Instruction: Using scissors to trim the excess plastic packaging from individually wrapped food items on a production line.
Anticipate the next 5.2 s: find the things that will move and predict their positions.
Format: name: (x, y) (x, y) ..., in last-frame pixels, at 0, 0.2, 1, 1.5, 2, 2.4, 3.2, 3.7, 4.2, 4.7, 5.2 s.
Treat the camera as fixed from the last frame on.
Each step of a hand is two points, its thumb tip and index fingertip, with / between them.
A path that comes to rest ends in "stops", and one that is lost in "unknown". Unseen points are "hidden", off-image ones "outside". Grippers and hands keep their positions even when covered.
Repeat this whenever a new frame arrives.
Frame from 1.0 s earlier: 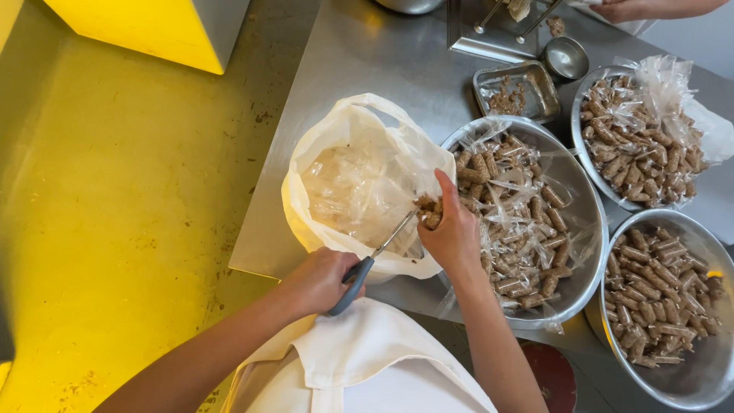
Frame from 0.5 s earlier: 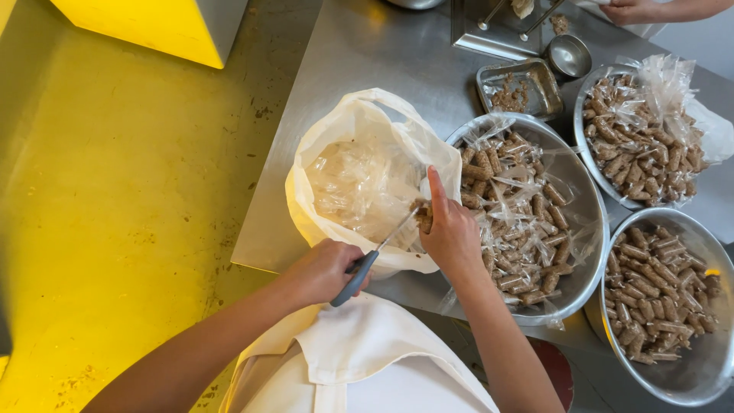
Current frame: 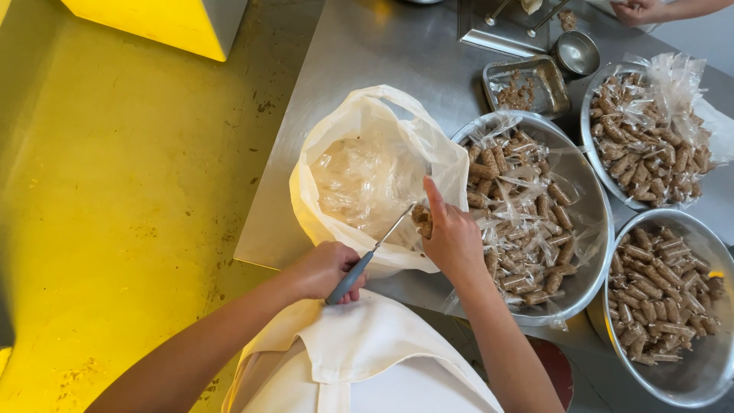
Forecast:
gray-handled scissors: (368, 256) (363, 258) (416, 286) (417, 275) (408, 275) (401, 271) (392, 261) (380, 263) (342, 252) (428, 148) (476, 88)
bunch of plastic-wrapped brown food rolls: (423, 219) (426, 220) (491, 185) (486, 193) (479, 200) (466, 206) (455, 208) (429, 209) (575, 258) hidden hidden
left hand: (363, 285)/(360, 288) (360, 284)/(355, 290) (417, 312)/(417, 328) (426, 294)/(422, 309) (418, 300)/(413, 308) (410, 293)/(405, 301) (400, 279)/(397, 289) (387, 291)/(385, 289) (349, 271)/(352, 280) (398, 143)/(424, 130) (478, 121)/(485, 75)
right hand: (438, 233)/(427, 178) (435, 234)/(430, 180) (503, 174)/(499, 160) (505, 184)/(497, 173) (492, 189)/(490, 186) (472, 195)/(478, 190) (462, 194)/(463, 198) (445, 194)/(438, 201) (604, 253)/(590, 245) (570, 242)/(564, 240) (531, 207)/(544, 198)

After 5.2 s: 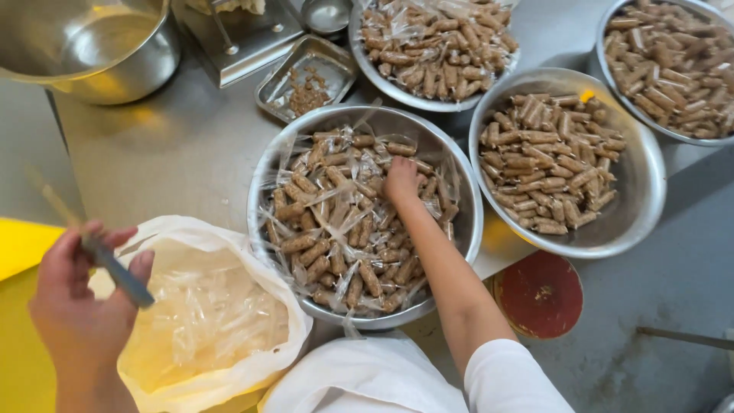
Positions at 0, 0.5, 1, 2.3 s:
gray-handled scissors: (96, 248) (157, 324) (206, 328) (245, 352)
left hand: (148, 257)/(91, 230) (194, 311)/(152, 294) (224, 333)/(198, 308) (246, 367)/(230, 338)
right hand: (391, 179)/(397, 161) (394, 163)/(393, 151) (421, 184)/(414, 165) (388, 225)/(389, 203)

